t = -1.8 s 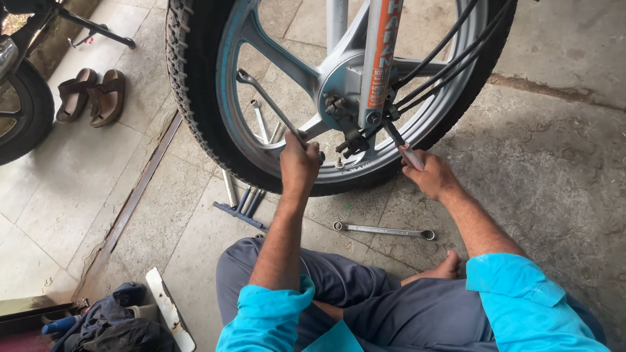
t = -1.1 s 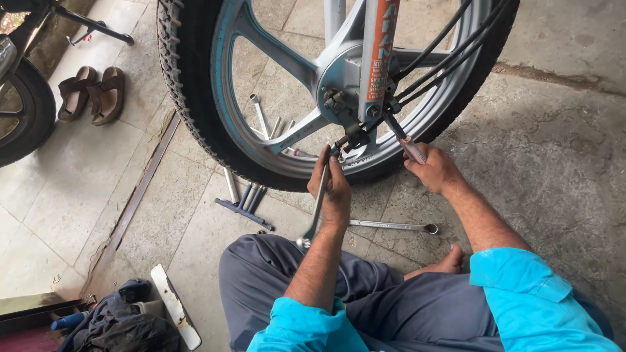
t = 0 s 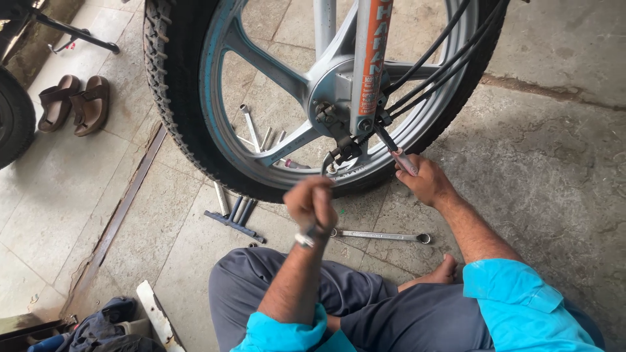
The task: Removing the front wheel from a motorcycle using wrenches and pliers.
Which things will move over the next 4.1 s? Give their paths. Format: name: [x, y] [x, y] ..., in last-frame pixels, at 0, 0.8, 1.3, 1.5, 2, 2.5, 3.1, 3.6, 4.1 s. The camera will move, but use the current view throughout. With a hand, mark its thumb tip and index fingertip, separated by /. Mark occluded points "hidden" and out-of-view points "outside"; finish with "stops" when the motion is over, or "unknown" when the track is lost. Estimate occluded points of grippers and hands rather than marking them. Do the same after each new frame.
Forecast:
long offset ring wrench: [317, 199] [270, 127] [310, 192] [311, 197] [328, 200] [280, 123] [292, 200] [211, 256] [223, 242]
pliers with pale pink handles: [397, 154] [395, 152] [397, 154] [397, 154] [397, 154] [399, 153] [398, 155] [405, 162] [433, 206]
left hand: [320, 184]/[332, 187] [273, 113]/[280, 116] [303, 191]/[317, 185] [305, 199]/[317, 188] [337, 204]/[337, 192] [277, 101]/[283, 109] [304, 193]/[306, 188] [217, 250]/[216, 245] [235, 235]/[233, 232]
right hand: [398, 173]/[400, 168] [398, 173]/[399, 169] [399, 175]/[401, 171] [398, 175]/[400, 170] [398, 175]/[402, 172] [399, 172]/[402, 172] [411, 192]/[403, 163] [426, 206]/[422, 156] [454, 224]/[439, 210]

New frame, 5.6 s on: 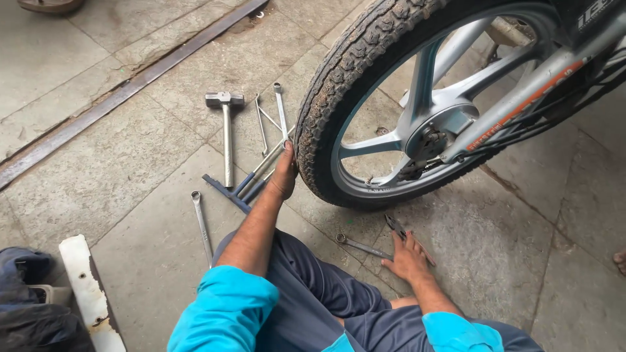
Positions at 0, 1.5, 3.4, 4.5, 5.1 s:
pliers with pale pink handles: [404, 240] [523, 228] [487, 213] [459, 235] [447, 211]
motorcycle front wheel: [433, 129] [463, 157] [451, 157] [495, 180] [495, 180]
left hand: [289, 143]/[308, 138] [367, 290]/[361, 249] [324, 316]/[322, 284] [389, 270]/[386, 238] [347, 246]/[349, 231]
right hand: [383, 265]/[394, 233] [491, 236]/[480, 218] [481, 235]/[468, 221] [479, 280]/[451, 241] [451, 255]/[445, 211]

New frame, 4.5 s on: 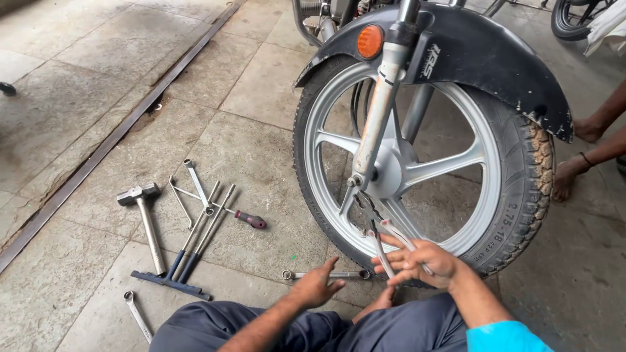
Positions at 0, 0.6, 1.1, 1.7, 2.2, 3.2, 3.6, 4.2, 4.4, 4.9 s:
pliers with pale pink handles: [380, 228] [365, 211] [352, 213] [362, 214] [346, 219] [331, 206] [332, 203] [334, 201] [333, 202] [325, 212]
long axle bolt: [355, 181] [355, 181] [355, 181] [355, 181] [355, 181] [355, 190] [353, 188] [356, 189] [356, 189] [357, 194]
left hand: [345, 284]/[335, 254] [304, 276]/[303, 262] [306, 269]/[303, 255] [302, 268]/[300, 254] [320, 270]/[306, 229] [327, 280]/[302, 199] [327, 274]/[299, 195] [328, 270]/[298, 193] [327, 267]/[296, 192] [322, 269]/[298, 200]
right hand: [406, 262]/[380, 235] [379, 248]/[365, 211] [352, 241]/[336, 217] [369, 237]/[353, 213] [342, 251]/[336, 209] [323, 231]/[320, 194] [323, 227]/[318, 191] [325, 223]/[314, 191] [325, 226]/[313, 188] [307, 229]/[303, 204]

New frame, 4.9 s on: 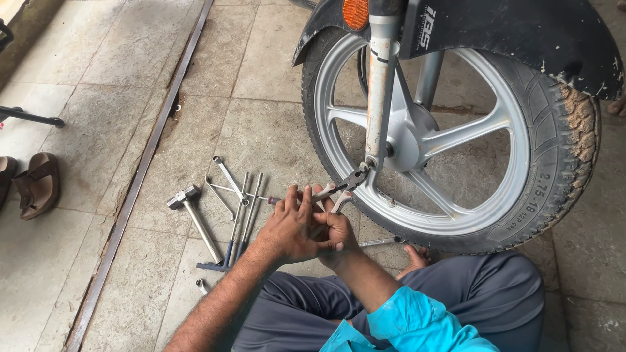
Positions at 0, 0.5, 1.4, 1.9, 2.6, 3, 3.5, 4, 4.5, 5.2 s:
pliers with pale pink handles: [335, 194] [339, 190] [335, 188] [339, 183] [329, 198] [317, 215] [309, 223] [346, 226] [359, 205] [361, 198]
long axle bolt: [366, 167] [363, 164] [361, 165] [359, 161] [357, 172] [356, 175] [349, 176] stops
left hand: [341, 252]/[306, 187] [340, 249]/[310, 189] [330, 252]/[309, 177] [335, 230]/[322, 181] [317, 273]/[303, 191] [296, 260]/[295, 223] [305, 293]/[281, 223] [353, 289]/[316, 229] [274, 303]/[246, 279] [276, 301]/[257, 283]
right hand: [319, 215]/[314, 188] [335, 225]/[327, 176] [336, 194]/[315, 180] [332, 187]/[323, 181] [327, 208]/[315, 186] [304, 212]/[298, 215] [299, 271]/[281, 219] [364, 270]/[333, 225] [370, 240]/[347, 204] [361, 241]/[345, 198]

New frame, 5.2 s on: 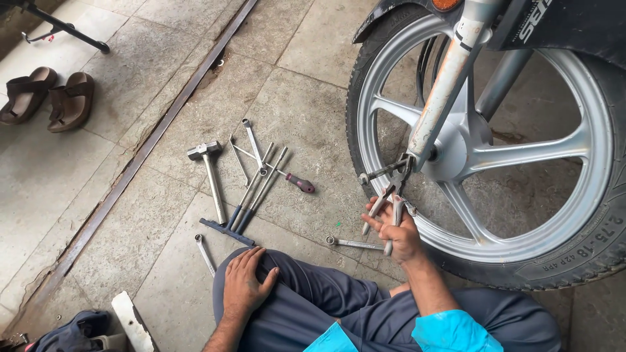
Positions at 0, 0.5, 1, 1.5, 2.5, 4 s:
pliers with pale pink handles: [393, 196] [360, 218] [373, 212] [422, 203] [383, 195] [316, 212]
steel-handled hammer: [212, 178] [212, 178] [212, 178] [212, 178] [289, 263] [409, 258]
long axle bolt: [384, 170] [384, 170] [393, 173] [448, 176] [419, 166] [360, 164]
left hand: [276, 272]/[262, 248] [279, 268]/[263, 245] [387, 262]/[348, 207] [400, 212]/[394, 205] [374, 222]/[363, 183] [345, 236]/[329, 203]
right hand: [380, 238]/[376, 192] [368, 251]/[352, 210] [363, 241]/[363, 211] [230, 198]/[235, 183] [298, 281]/[288, 271] [402, 260]/[396, 242]

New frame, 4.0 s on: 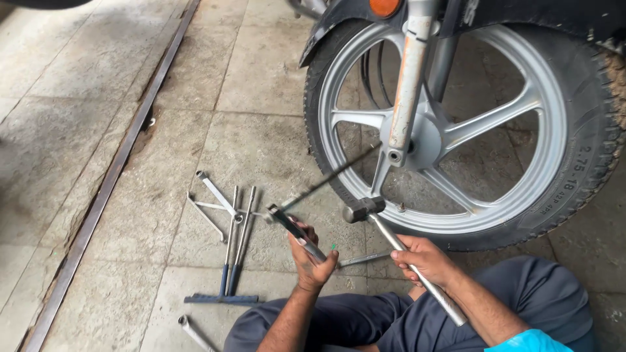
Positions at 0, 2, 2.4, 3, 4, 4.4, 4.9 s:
pliers with pale pink handles: [300, 238] [185, 286] [201, 273] [233, 261] [194, 267] [169, 302] [182, 282]
steel-handled hammer: [399, 249] [343, 255] stops
long axle bolt: [328, 178] [210, 213] [222, 207] [264, 204] [216, 202] [177, 227] [189, 221]
left hand: [335, 250]/[310, 224] [221, 328]/[221, 292] [232, 309]/[232, 281] [262, 296]/[251, 271] [240, 303]/[230, 273] [224, 330]/[209, 297] [222, 301]/[211, 282]

